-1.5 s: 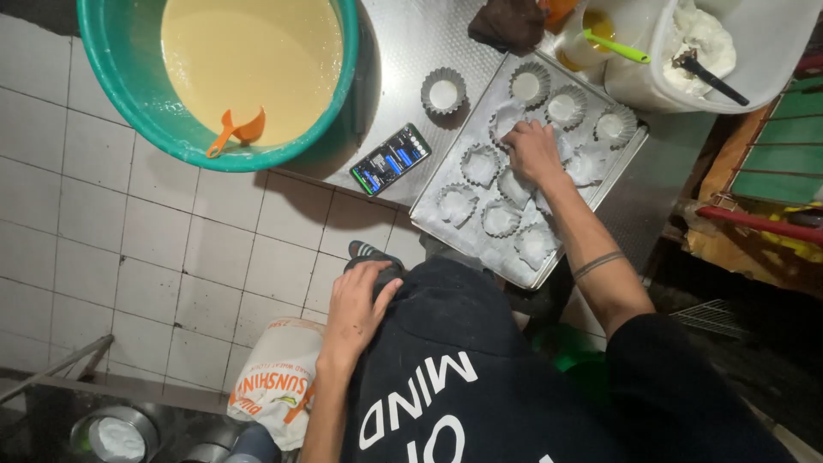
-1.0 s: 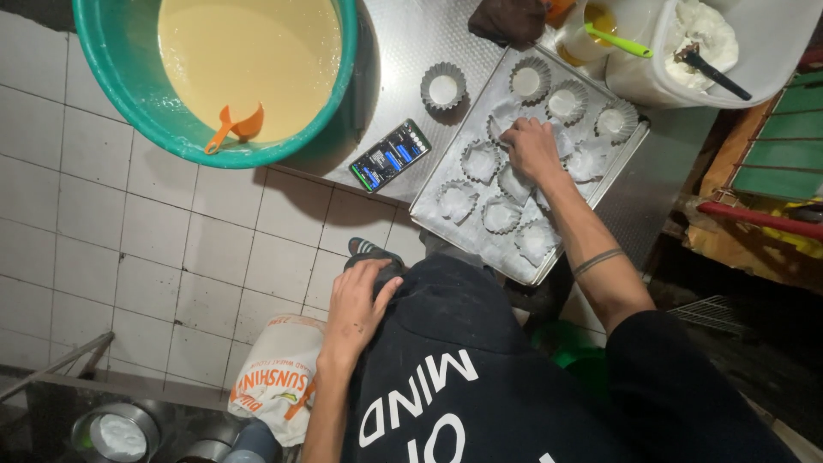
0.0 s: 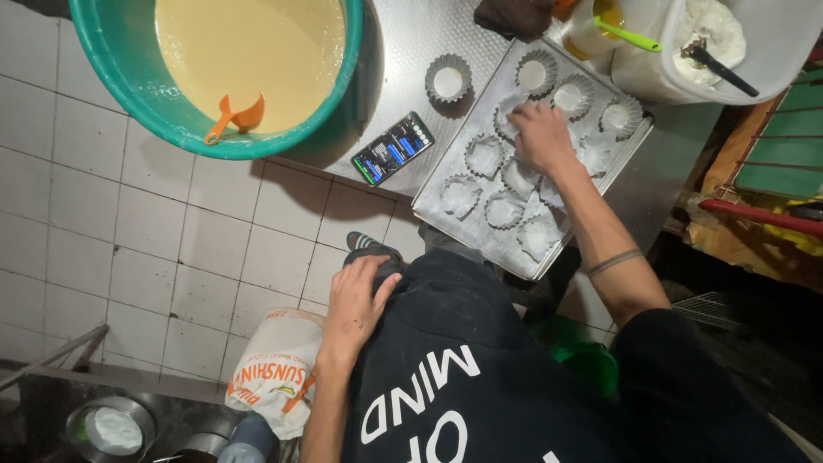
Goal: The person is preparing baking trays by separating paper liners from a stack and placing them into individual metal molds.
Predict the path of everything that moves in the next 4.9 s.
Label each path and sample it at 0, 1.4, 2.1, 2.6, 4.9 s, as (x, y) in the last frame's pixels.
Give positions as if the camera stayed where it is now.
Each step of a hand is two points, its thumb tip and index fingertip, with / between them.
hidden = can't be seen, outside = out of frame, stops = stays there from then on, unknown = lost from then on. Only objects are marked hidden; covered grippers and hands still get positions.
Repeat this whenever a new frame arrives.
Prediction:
left hand: (401, 275)/(391, 260) (393, 280)/(384, 262) (396, 275)/(384, 260) (401, 240)/(393, 226) outside
right hand: (520, 134)/(510, 121) (536, 133)/(515, 124) (522, 128)/(523, 122) (505, 136)/(504, 122) (451, 190)/(454, 178)

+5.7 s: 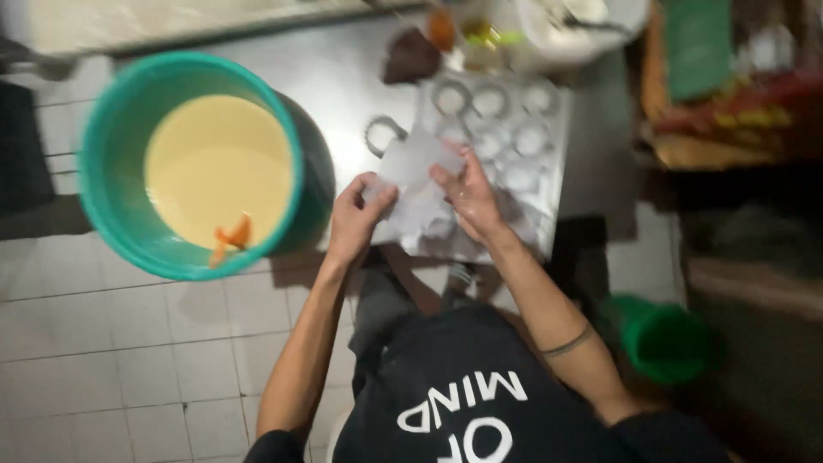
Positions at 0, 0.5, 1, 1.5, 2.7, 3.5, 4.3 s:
white paper liner: (417, 174) (517, 242) (533, 179) (523, 108) (525, 87) (524, 90) (534, 93)
left hand: (392, 190)/(384, 187) (435, 256)/(432, 253) (526, 189)/(514, 189) (522, 99)/(504, 99) (514, 114)/(515, 102) (508, 120)/(504, 117) (514, 152)/(523, 125)
right hand: (433, 166)/(444, 141) (536, 234)/(543, 228) (557, 176)/(559, 165) (528, 114)/(536, 98) (552, 113)/(539, 104) (556, 104)/(540, 95) (546, 115)/(530, 95)

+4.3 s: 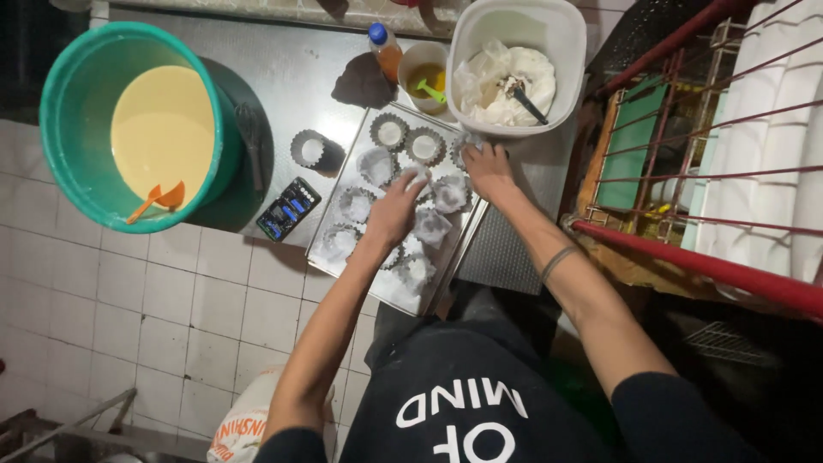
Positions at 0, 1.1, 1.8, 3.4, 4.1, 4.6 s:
left hand: (409, 207)/(425, 183) (382, 306)/(393, 284) (384, 311)/(394, 288) (461, 184)/(456, 154) (476, 287)/(483, 252) (277, 217)/(261, 181)
right hand: (472, 177)/(465, 152) (464, 169)/(463, 166) (464, 170)/(462, 166) (389, 238)/(405, 213) (435, 276)/(441, 264) (324, 311)/(328, 272)

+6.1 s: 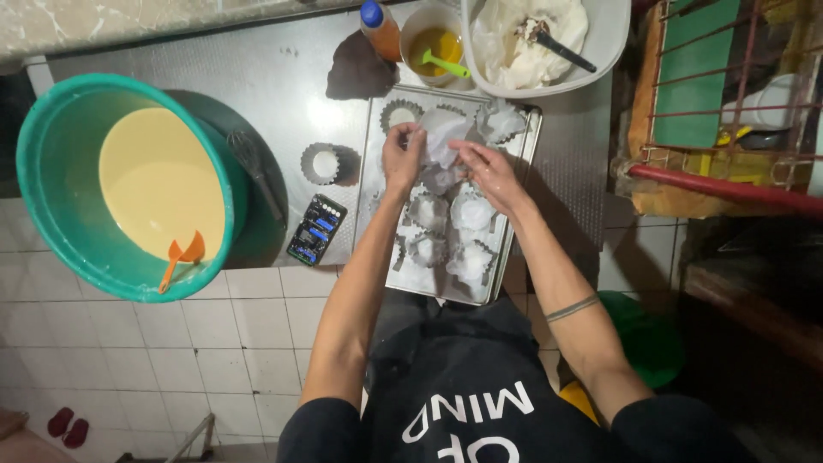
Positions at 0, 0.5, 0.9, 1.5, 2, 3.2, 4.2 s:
white paper liner: (442, 134) (444, 125) (447, 123) (446, 119) (444, 117) (445, 119) (453, 129)
left hand: (420, 130)/(414, 127) (432, 132)/(418, 108) (432, 145)/(441, 136) (425, 150)/(431, 139) (427, 151)/(435, 137) (424, 151)/(431, 138) (263, 184)/(267, 161)
right hand: (458, 149)/(450, 142) (454, 146)/(456, 129) (452, 146)/(452, 130) (456, 152)/(447, 136) (449, 145)/(438, 119) (458, 148)/(447, 133) (425, 188)/(434, 164)

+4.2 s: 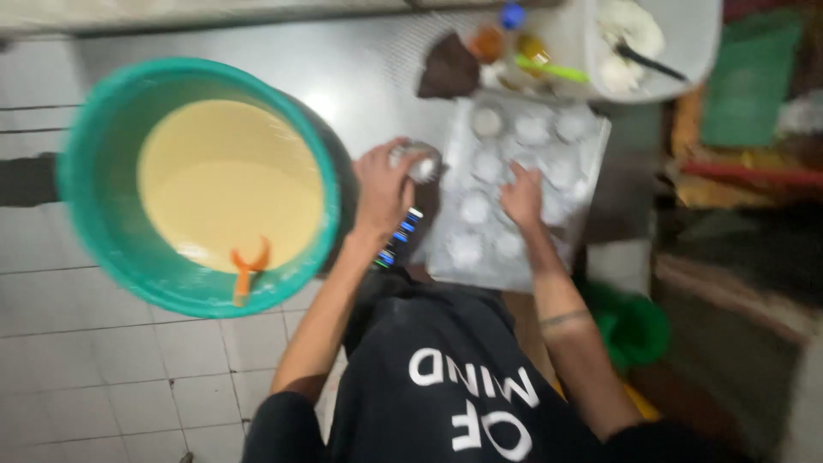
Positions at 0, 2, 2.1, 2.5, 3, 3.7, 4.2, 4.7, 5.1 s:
white paper liner: hidden hidden hidden (462, 156) (494, 126) (491, 119) (488, 118) (486, 117) (498, 116)
right hand: (504, 184)/(511, 161) (488, 200)/(491, 185) (470, 184)/(472, 165) (471, 168)/(487, 128) (510, 126)/(519, 105) (504, 146)/(498, 132) (509, 141)/(499, 130) (514, 146)/(501, 134) (512, 142)/(506, 130)

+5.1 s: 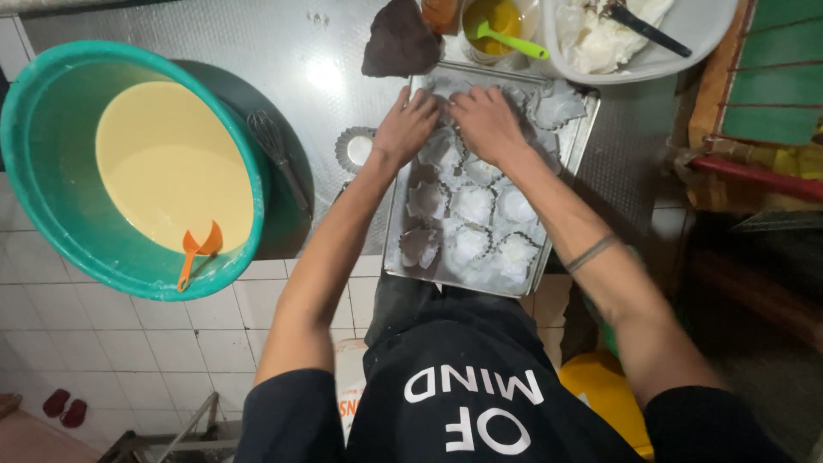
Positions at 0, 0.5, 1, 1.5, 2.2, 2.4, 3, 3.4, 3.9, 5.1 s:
metal baking tray with fluted molds: (484, 184) (484, 184) (469, 177) (463, 189) (472, 230) (463, 232) (462, 251) (466, 236) (493, 188) hidden
empty stained metal baking tray: hidden hidden (477, 188) (482, 200) (543, 256) (553, 274) (593, 360) (631, 395) (585, 337) (514, 201)
left hand: (421, 125)/(436, 114) (385, 267)/(379, 257) (388, 250)/(375, 240) (372, 264)/(369, 254) (366, 288)/(366, 277) (355, 286)/(354, 275) (348, 285)/(350, 275) (358, 280)/(358, 271) (407, 253)/(407, 247) (416, 275)/(416, 259)
right hand: (459, 125)/(452, 112) (569, 273)/(574, 267) (478, 276)/(482, 274) (483, 281)/(498, 277) (519, 322)/(538, 311) (530, 348)/(552, 337) (568, 436)/(595, 430) outside (546, 428)/(560, 421) (520, 296)/(519, 284)

